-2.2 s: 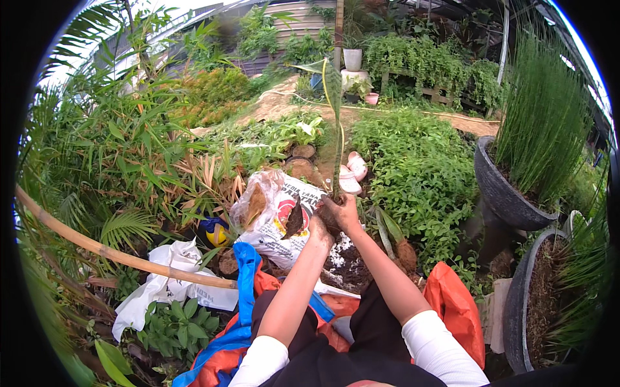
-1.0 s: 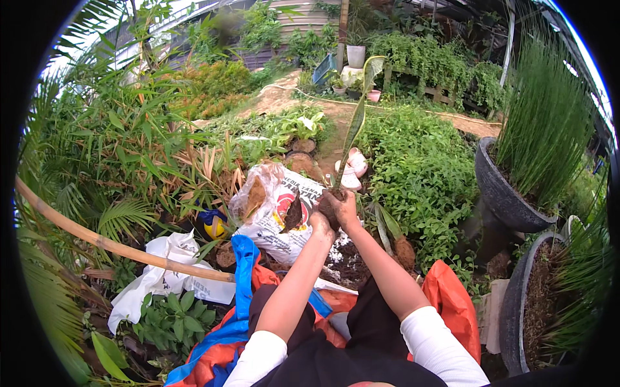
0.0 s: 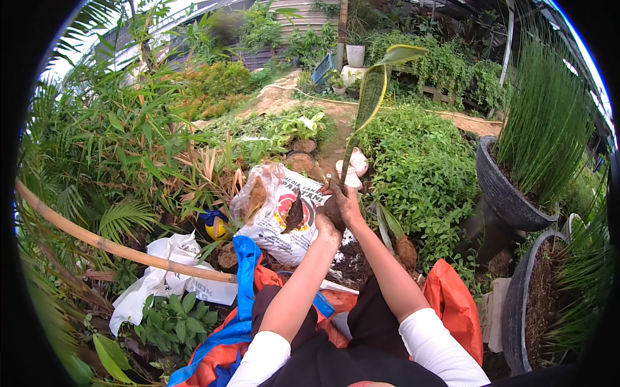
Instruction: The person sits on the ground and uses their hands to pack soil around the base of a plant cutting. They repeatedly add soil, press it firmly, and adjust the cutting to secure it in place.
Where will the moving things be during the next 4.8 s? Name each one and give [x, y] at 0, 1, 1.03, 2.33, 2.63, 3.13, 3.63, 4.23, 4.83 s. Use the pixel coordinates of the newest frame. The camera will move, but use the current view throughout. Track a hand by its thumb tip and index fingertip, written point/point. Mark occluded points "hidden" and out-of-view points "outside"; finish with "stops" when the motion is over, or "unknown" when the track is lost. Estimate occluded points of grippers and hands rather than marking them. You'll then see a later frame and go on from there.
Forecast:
snake plant cutting with soil ball: [334, 208] [338, 210] [340, 210] [333, 211] [337, 205] [337, 211] [335, 212] [339, 209] [352, 202]
left hand: [319, 200]/[336, 191] [326, 199]/[342, 197] [324, 200]/[340, 198] [316, 203]/[334, 196] [316, 201]/[334, 193] [319, 203]/[338, 195] [318, 200]/[337, 194] [319, 198]/[336, 197] [353, 207]/[348, 196]
right hand: [332, 181]/[324, 189] [329, 192]/[330, 195] [333, 189]/[333, 194] [329, 194]/[329, 198] [340, 186]/[339, 192] [332, 191]/[331, 194] [327, 195]/[328, 198] [334, 188]/[333, 195] [360, 179]/[357, 185]

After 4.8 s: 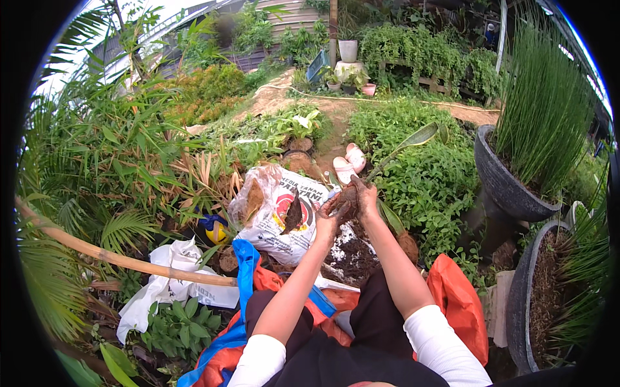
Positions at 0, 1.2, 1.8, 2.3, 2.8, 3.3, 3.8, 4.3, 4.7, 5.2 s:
snake plant cutting with soil ball: [347, 200] [346, 200] [347, 195] [330, 206] [329, 209] [325, 207] [326, 205] [327, 207] [316, 204] [301, 193]
left hand: [348, 206]/[343, 194] [346, 204]/[340, 196] [339, 198]/[340, 190] [319, 198]/[332, 190] [316, 201]/[333, 193] [308, 196]/[326, 189] [305, 194]/[320, 191] [307, 196]/[324, 193] [301, 195]/[313, 189] [284, 191]/[293, 184]
right hand: [354, 177]/[352, 183] [351, 177]/[349, 184] [355, 173]/[352, 176] [325, 186]/[325, 194] [327, 189]/[327, 193] [325, 187]/[324, 193] [327, 183]/[328, 189] [321, 190]/[327, 192] [320, 186]/[319, 185] [307, 188]/[300, 182]

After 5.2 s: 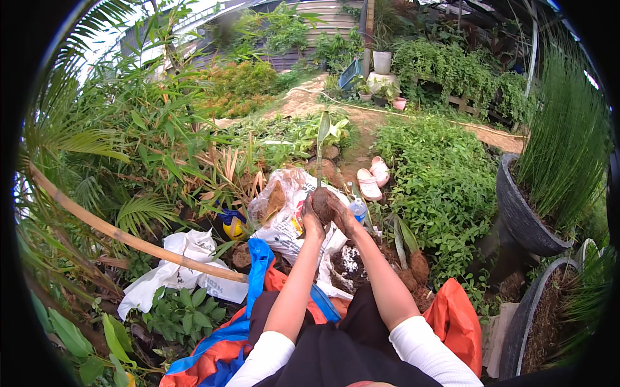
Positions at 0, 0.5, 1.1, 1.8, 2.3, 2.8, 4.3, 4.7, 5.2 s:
snake plant cutting with soil ball: [323, 202] [313, 204] [312, 205] [317, 198] [310, 211] [298, 224] [298, 220] [301, 218] [304, 212]
left hand: [306, 198]/[317, 191] [299, 196]/[311, 193] [299, 197]/[313, 195] [304, 189]/[314, 186] [303, 200]/[307, 197] [294, 217]/[298, 215] [289, 212]/[295, 211] [293, 210]/[297, 210] [299, 206]/[301, 207]
right hand: [330, 198]/[323, 191] [316, 220]/[314, 203] [319, 212]/[317, 198] [314, 197]/[318, 182] [319, 205]/[317, 209] [304, 237]/[305, 227] [308, 234]/[304, 226] [309, 228]/[310, 225] [309, 206]/[310, 203]

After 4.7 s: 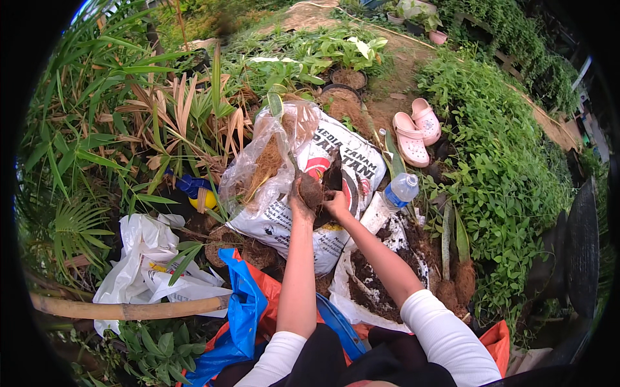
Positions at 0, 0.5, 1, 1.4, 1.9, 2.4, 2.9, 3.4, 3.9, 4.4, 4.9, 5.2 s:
snake plant cutting with soil ball: [309, 191] [314, 181] [320, 183] [320, 186] [315, 189] [306, 193] [316, 185] [322, 185] [328, 184] [324, 185] [315, 186] [319, 189]
left hand: [296, 178]/[303, 176] [307, 170]/[308, 167] [309, 175]/[316, 173] [307, 175]/[319, 173] [303, 178]/[316, 173] [293, 180]/[307, 176] [306, 172]/[311, 173] [313, 172]/[316, 169] [321, 177]/[318, 183] [312, 174]/[319, 177] [304, 177]/[316, 173] [307, 177]/[314, 175]
right hand: [320, 202]/[321, 197] [326, 174]/[326, 167] [318, 174]/[318, 167] [324, 171]/[323, 167] [323, 169]/[321, 164] [308, 207]/[309, 193] [330, 181]/[327, 177] [323, 176]/[321, 170] [334, 172]/[330, 171] [327, 172]/[324, 174] [319, 174]/[317, 171] [321, 173]/[318, 171]

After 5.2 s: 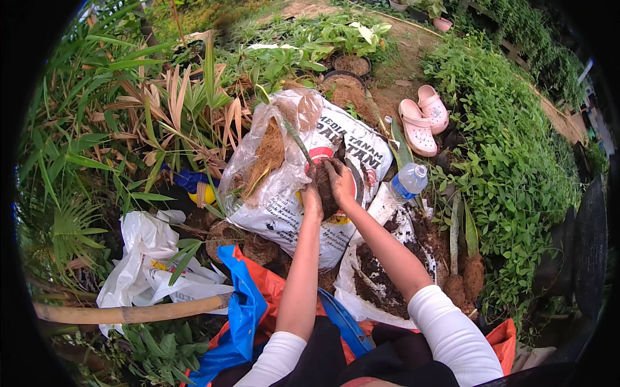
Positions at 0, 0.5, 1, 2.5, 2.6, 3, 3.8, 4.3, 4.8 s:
snake plant cutting with soil ball: [323, 180] [331, 177] [337, 173] [453, 261] [451, 262] [458, 271] [455, 273] [460, 283] [464, 278]
left hand: [310, 168]/[317, 166] [308, 170]/[317, 168] [311, 170]/[322, 164] [441, 246]/[473, 221] [442, 247]/[473, 221] [450, 246]/[480, 232] [440, 249]/[464, 236] [439, 259]/[461, 241] [459, 266]/[460, 232]
right hand: [324, 164]/[321, 162] [337, 167]/[334, 163] [343, 156]/[336, 156] [481, 235]/[470, 231] [477, 235]/[467, 231] [489, 239]/[467, 251] [483, 258]/[463, 253] [471, 304]/[470, 273] [495, 282]/[474, 260]

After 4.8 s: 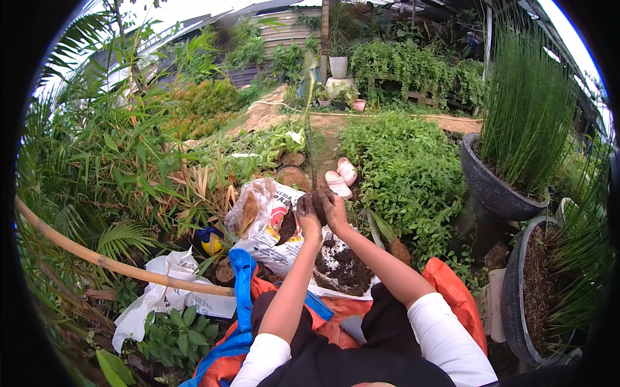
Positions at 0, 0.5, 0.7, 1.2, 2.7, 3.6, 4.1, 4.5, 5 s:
snake plant cutting with soil ball: [318, 203] [324, 192] [319, 192] [315, 199] [328, 204] [319, 212] [319, 212] [320, 214] [324, 212]
left hand: [309, 197]/[314, 193] [306, 196]/[309, 189] [306, 196]/[311, 191] [299, 197]/[304, 192] [308, 195]/[310, 196] [304, 202]/[322, 196] [306, 202]/[322, 195] [315, 200]/[326, 205] [316, 199]/[333, 196]
right hand: [318, 193]/[315, 194] [321, 188]/[326, 183] [317, 190]/[318, 186] [317, 190]/[318, 185] [329, 184]/[326, 188] [316, 194]/[317, 191] [319, 196]/[321, 189] [319, 198]/[315, 192] [318, 190]/[316, 193]

